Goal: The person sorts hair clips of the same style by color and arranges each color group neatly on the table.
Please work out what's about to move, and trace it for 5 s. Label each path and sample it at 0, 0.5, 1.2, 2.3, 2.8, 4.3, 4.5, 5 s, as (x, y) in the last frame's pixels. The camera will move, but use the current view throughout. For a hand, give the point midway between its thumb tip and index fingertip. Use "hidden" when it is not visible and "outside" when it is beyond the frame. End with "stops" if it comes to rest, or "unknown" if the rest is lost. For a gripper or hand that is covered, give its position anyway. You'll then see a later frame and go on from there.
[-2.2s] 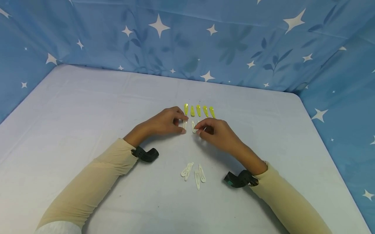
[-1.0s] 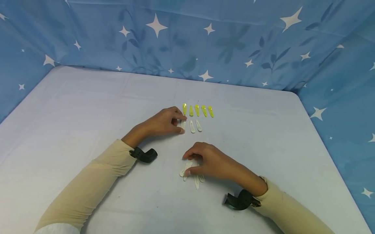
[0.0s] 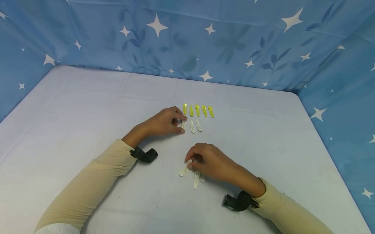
white snap hair clip: (187, 168) (191, 163) (197, 152) (209, 128) stops
right hand: (191, 165) (189, 158) (197, 146) (211, 123) (211, 120) (211, 120) (212, 120) (217, 128)

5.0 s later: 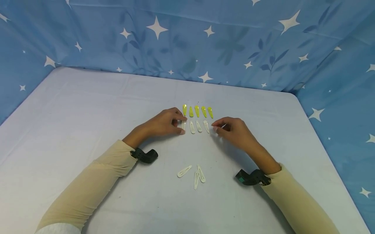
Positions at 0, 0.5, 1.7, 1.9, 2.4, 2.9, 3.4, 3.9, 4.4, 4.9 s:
white snap hair clip: (196, 179) (196, 179) (197, 179) (198, 176) (198, 166) (201, 162) (203, 159) (207, 154) (212, 147) (217, 138)
right hand: (217, 128) (210, 146) (197, 170) (199, 169) (201, 164) (201, 157) (205, 154) (206, 150) (213, 143) (219, 133)

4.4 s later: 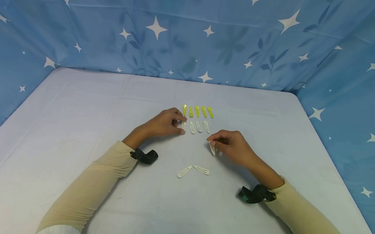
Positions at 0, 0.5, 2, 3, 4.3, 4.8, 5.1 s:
white snap hair clip: (212, 148) (217, 138) (214, 128) stops
right hand: (213, 143) (219, 133) (217, 124) (219, 120) (199, 166) stops

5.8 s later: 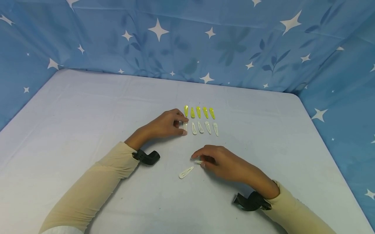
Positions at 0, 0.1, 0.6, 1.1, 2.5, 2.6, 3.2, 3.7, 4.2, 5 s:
white snap hair clip: (200, 162) (200, 160) (213, 147) (223, 136) (223, 128) stops
right hand: (200, 163) (200, 161) (212, 145) (224, 133) (226, 125) (226, 124) (215, 131) (197, 157) (187, 172) (190, 176)

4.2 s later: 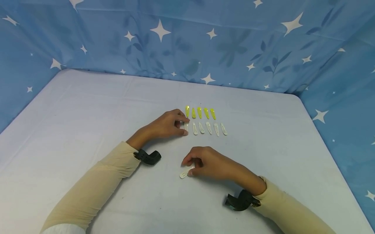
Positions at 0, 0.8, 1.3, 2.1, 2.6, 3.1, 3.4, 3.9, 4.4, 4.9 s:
white snap hair clip: (186, 173) (188, 177) (187, 177) (191, 167) (202, 151) (213, 140) (221, 132) (231, 126) stops
right hand: (188, 171) (191, 176) (190, 180) (193, 168) (202, 151) (215, 138) (223, 131) (233, 122) (234, 124) (234, 126)

